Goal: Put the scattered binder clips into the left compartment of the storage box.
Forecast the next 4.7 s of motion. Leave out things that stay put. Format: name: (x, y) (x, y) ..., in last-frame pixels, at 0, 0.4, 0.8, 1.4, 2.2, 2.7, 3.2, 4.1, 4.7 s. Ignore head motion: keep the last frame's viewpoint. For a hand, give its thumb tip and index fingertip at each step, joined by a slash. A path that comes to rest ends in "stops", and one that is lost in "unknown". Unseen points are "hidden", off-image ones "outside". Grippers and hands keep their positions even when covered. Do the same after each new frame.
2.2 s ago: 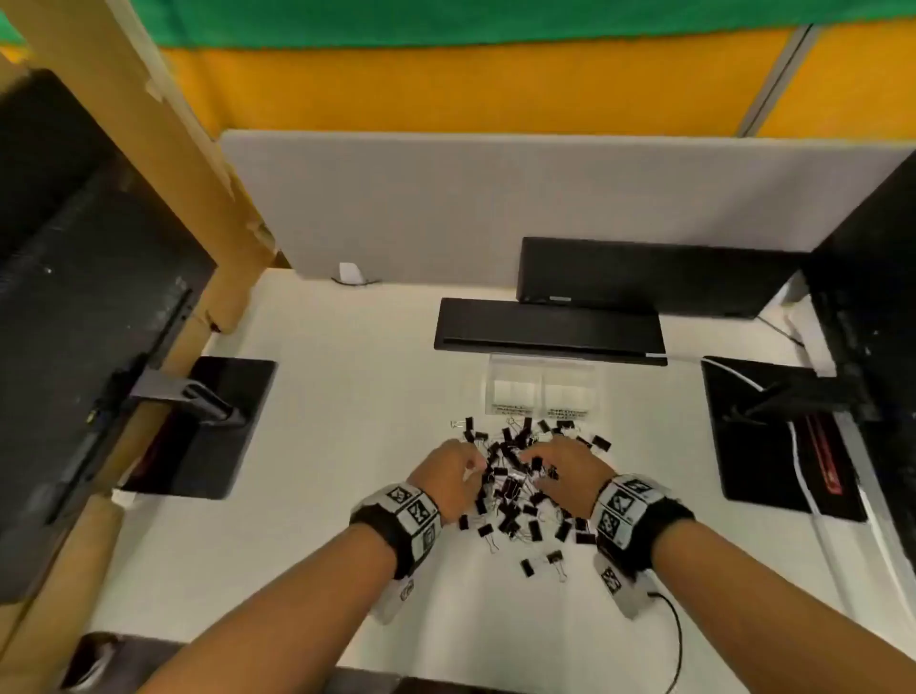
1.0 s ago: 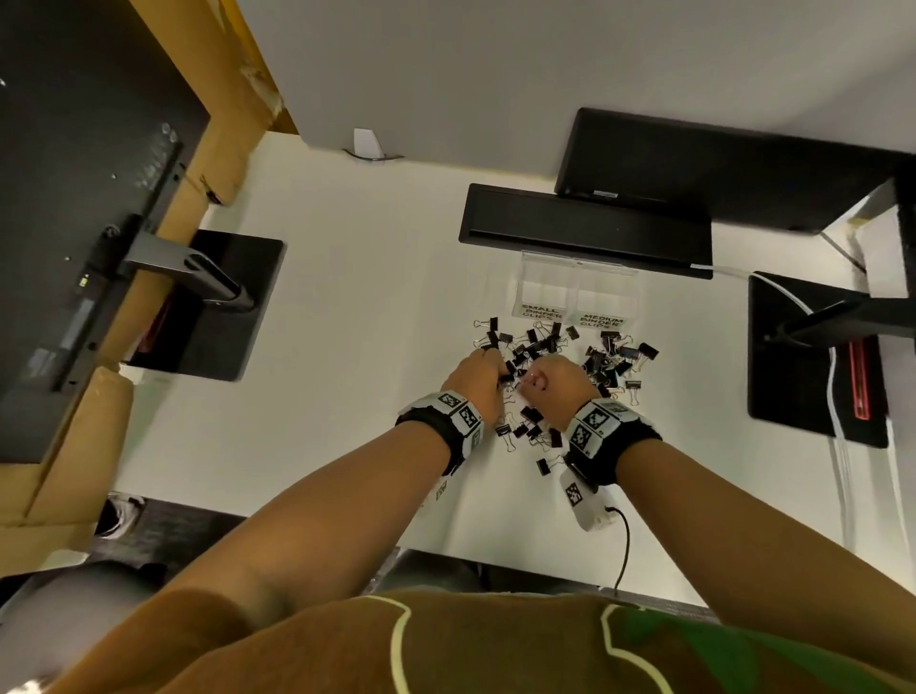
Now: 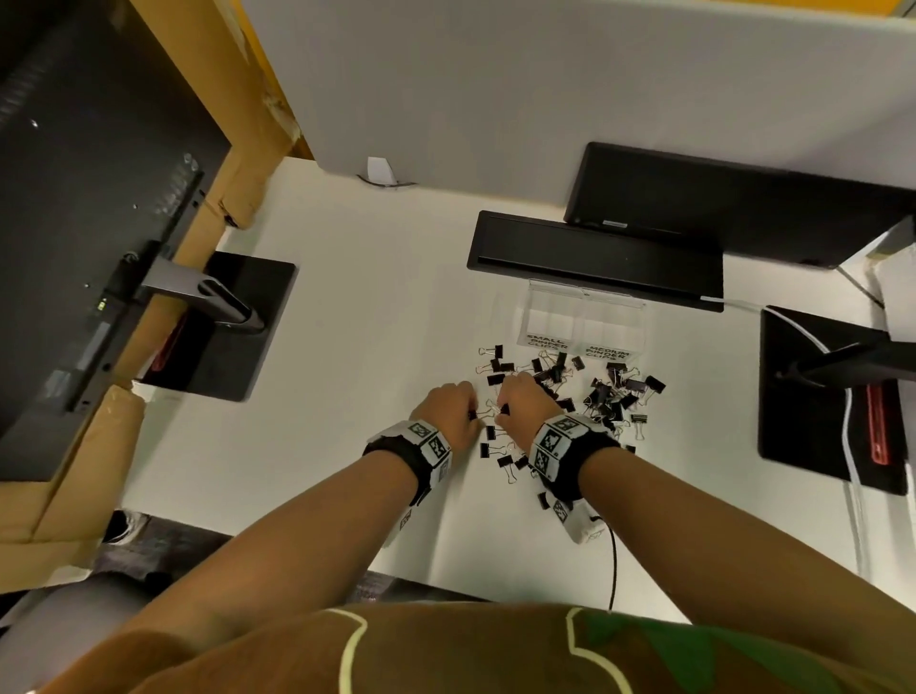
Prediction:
black binder clip: (505, 409) (565, 325) (560, 326) (568, 332) stops
black binder clip: (474, 414) (494, 387) (514, 360) (544, 319) stops
left hand: (481, 416)/(473, 405) (481, 414)/(477, 416) (528, 341)/(527, 343) (548, 321)/(555, 306) (515, 396)/(508, 390) (514, 404)/(510, 393) (492, 365)/(487, 364) (498, 384)/(516, 361) (500, 351)/(497, 347)
right hand: (503, 410)/(501, 402) (560, 328)/(555, 326) (566, 325)/(558, 306) (566, 412)/(546, 400) (537, 404)/(530, 398) (532, 406)/(531, 389) (521, 400)/(523, 383) (551, 357)/(535, 363) (527, 386)/(530, 379)

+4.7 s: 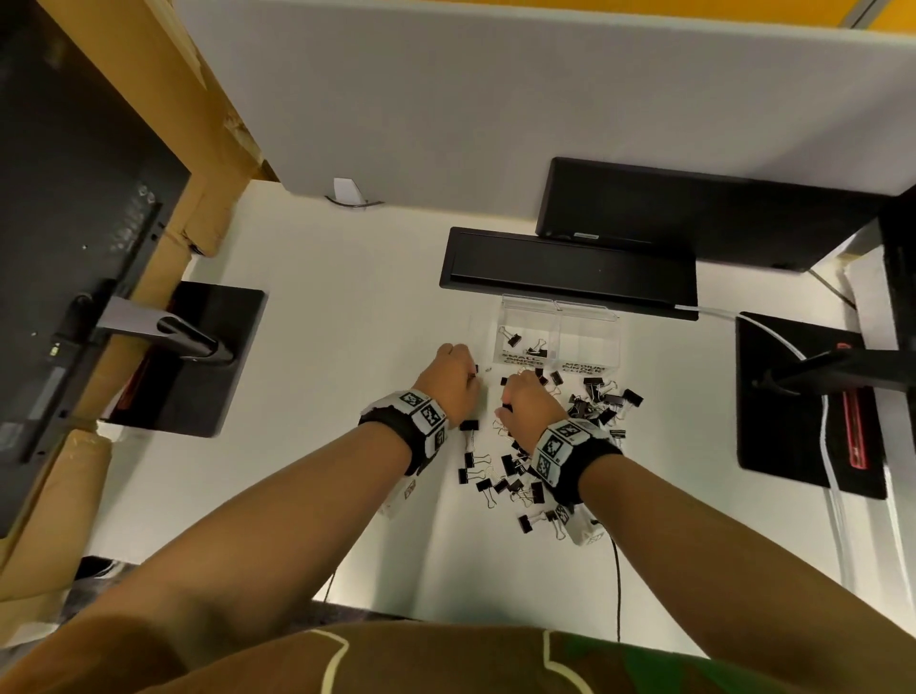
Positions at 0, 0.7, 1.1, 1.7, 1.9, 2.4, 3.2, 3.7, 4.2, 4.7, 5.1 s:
black binder clip: (507, 408) (568, 323) hidden hidden hidden hidden hidden hidden hidden hidden hidden
black binder clip: hidden hidden hidden hidden hidden hidden (539, 375) (539, 375) (538, 376) (528, 368) (519, 362)
left hand: (473, 373)/(470, 369) (519, 324)/(522, 315) (455, 367)/(461, 359) (467, 399)/(467, 380) (469, 380)/(470, 351) (469, 387)/(472, 378) (530, 332)/(538, 321) (519, 412)/(537, 391) (524, 424)/(540, 383) (509, 407)/(522, 394) (509, 410)/(510, 398)
right hand: (503, 406)/(506, 398) (559, 326)/(545, 320) (536, 327)/(517, 327) (520, 414)/(499, 395) (505, 414)/(503, 410) (550, 332)/(549, 321) (541, 412)/(551, 414) (575, 389)/(564, 403) (569, 390)/(556, 376) (565, 410)/(550, 378) (541, 384)/(548, 381)

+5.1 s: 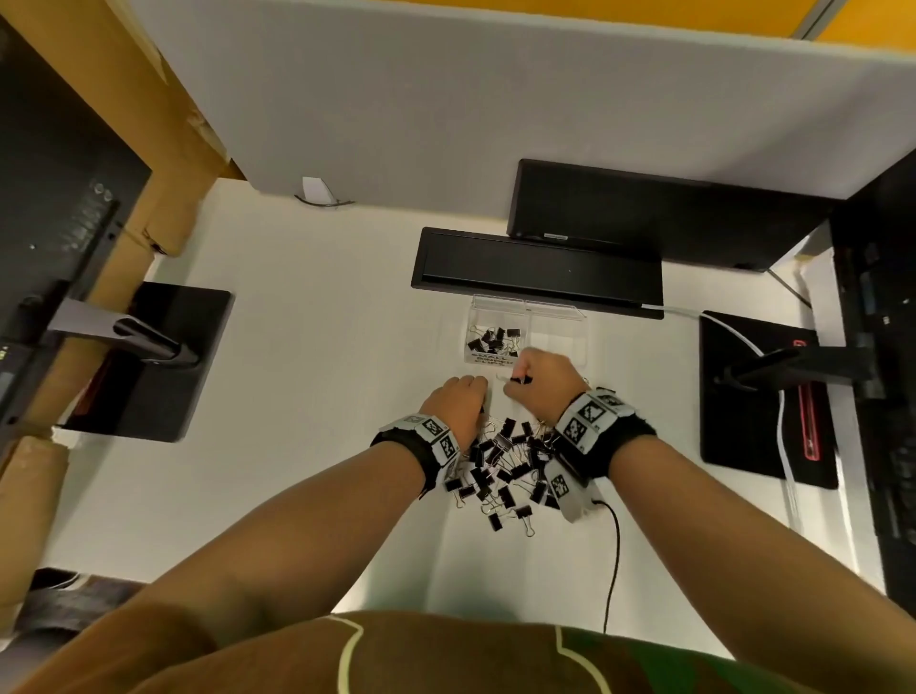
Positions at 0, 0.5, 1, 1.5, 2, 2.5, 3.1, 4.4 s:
black binder clip: (521, 379) (513, 332) hidden hidden hidden hidden hidden hidden
black binder clip: (489, 361) (477, 352) (489, 332) hidden hidden hidden hidden hidden
black binder clip: hidden hidden hidden hidden hidden hidden (499, 475) (505, 326)
left hand: (479, 410)/(480, 397) (482, 351)/(490, 350) (489, 334)/(497, 326) (472, 459)/(471, 440) (452, 414)/(443, 414) (429, 412)/(440, 432) (461, 443)/(462, 430) (460, 397)/(471, 393)
right hand: (509, 383)/(516, 380) (514, 336)/(505, 319) (500, 452)/(496, 449) (488, 435)/(482, 423) (487, 434)/(482, 429) (487, 401)/(495, 415) (486, 478)/(481, 462) (507, 326)/(496, 325)

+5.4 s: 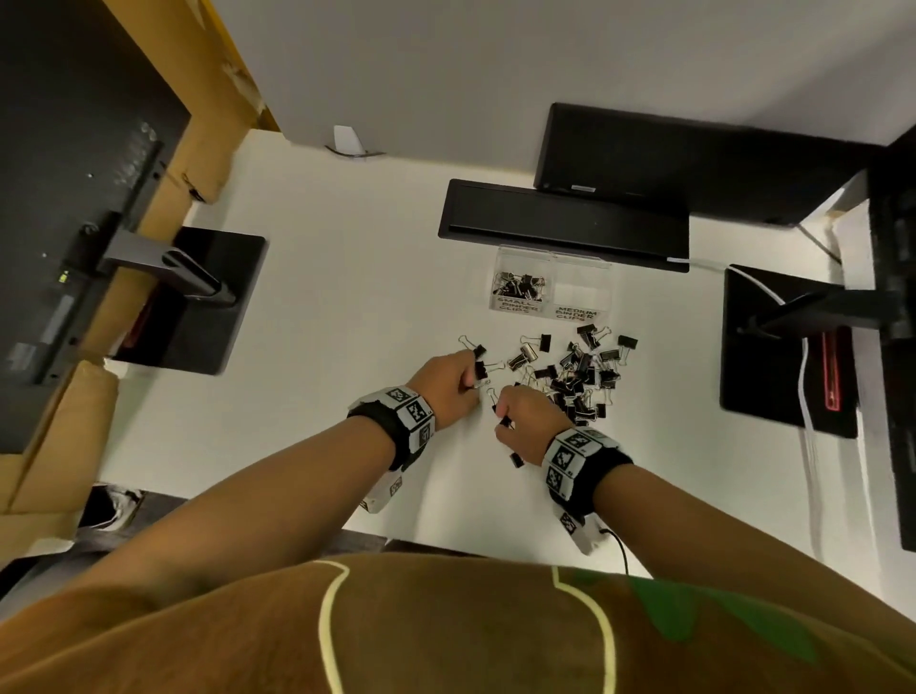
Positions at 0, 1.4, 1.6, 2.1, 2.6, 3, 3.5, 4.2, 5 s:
black binder clip: (517, 459) (517, 459) (517, 459) (517, 459) (517, 459) (514, 455) (528, 378) (547, 268) hidden
left hand: (470, 389)/(469, 387) (516, 309)/(518, 306) (521, 266)/(522, 259) (489, 327)/(494, 319) (461, 422)/(458, 409) (456, 405)/(465, 382) (458, 396)/(464, 387) (494, 322)/(498, 321) (537, 383)/(545, 375)
right hand: (500, 424)/(499, 413) (555, 389)/(540, 391) (543, 412)/(530, 400) (530, 395)/(541, 393) (514, 410)/(523, 406) (511, 465)/(511, 448) (515, 408)/(515, 408) (541, 268)/(537, 260) (542, 437)/(548, 437)

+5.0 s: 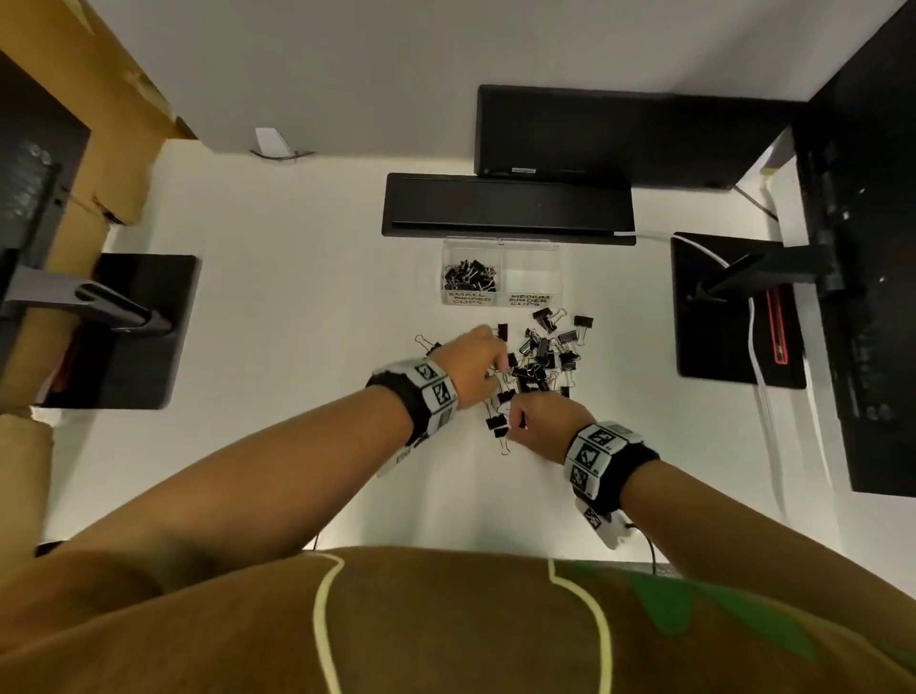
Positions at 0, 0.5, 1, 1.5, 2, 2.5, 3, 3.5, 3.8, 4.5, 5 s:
black binder clip: hidden (501, 431) (499, 438) (487, 436) (459, 273) hidden hidden hidden hidden hidden hidden
black binder clip: hidden hidden hidden (504, 363) (509, 318) hidden hidden hidden hidden hidden hidden
left hand: (497, 375)/(504, 366) (468, 409)/(478, 390) (493, 435)/(499, 424) (480, 428)/(492, 416) (464, 276)/(465, 267) (478, 337)/(489, 332) (487, 361)/(495, 343) (500, 369)/(508, 354) (501, 352)/(493, 344) (514, 364)/(516, 349) (507, 356)/(507, 344)
right hand: (509, 428)/(515, 428) (534, 416)/(534, 408) (532, 374)/(529, 380) (501, 368)/(500, 357) (510, 321)/(512, 317) (494, 259)/(486, 253) (543, 352)/(541, 353) (575, 368)/(563, 374) (525, 382)/(529, 372) (533, 388)/(535, 382) (546, 282)/(532, 276)

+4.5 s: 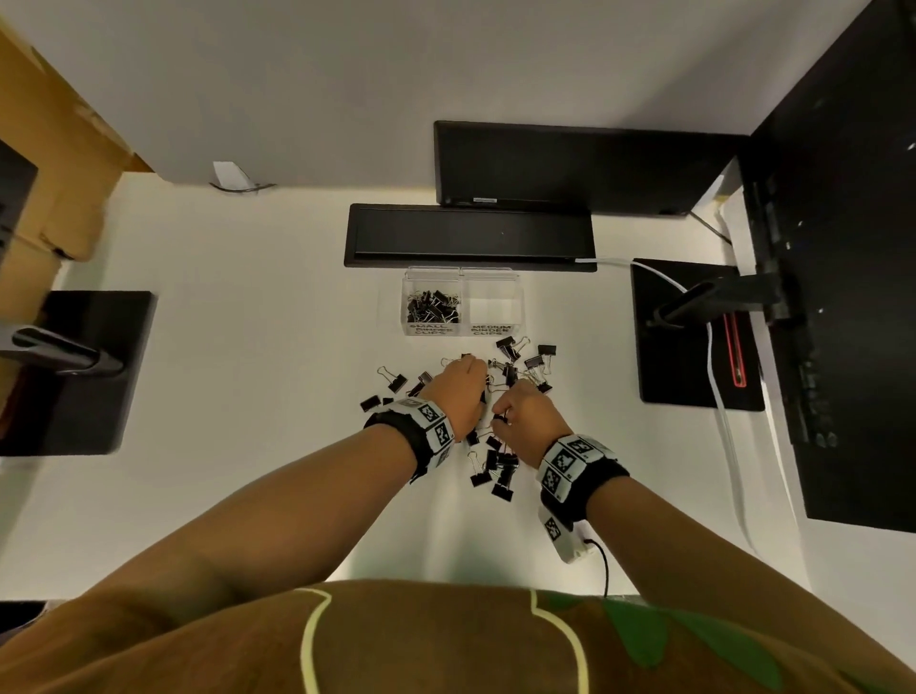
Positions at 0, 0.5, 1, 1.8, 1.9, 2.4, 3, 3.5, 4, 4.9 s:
black binder clip: hidden hidden hidden hidden hidden (498, 375) (487, 377) (490, 374) (491, 355) (506, 338)
left hand: (477, 395)/(479, 380) (469, 388)/(468, 376) (429, 324)/(425, 317) (478, 372)/(496, 352) (475, 378)/(490, 352) (492, 378)/(494, 368) (471, 366)/(489, 367) (476, 369)/(492, 379) (468, 357)/(487, 365) (453, 361)/(455, 372)
right hand: (497, 419)/(498, 412) (503, 314)/(489, 308) (495, 300)/(476, 294) (519, 377)/(517, 355) (505, 378)/(504, 355) (510, 384)/(500, 383) (485, 387)/(492, 370) (498, 375)/(496, 372) (503, 353)/(493, 349) (505, 351)/(496, 333)

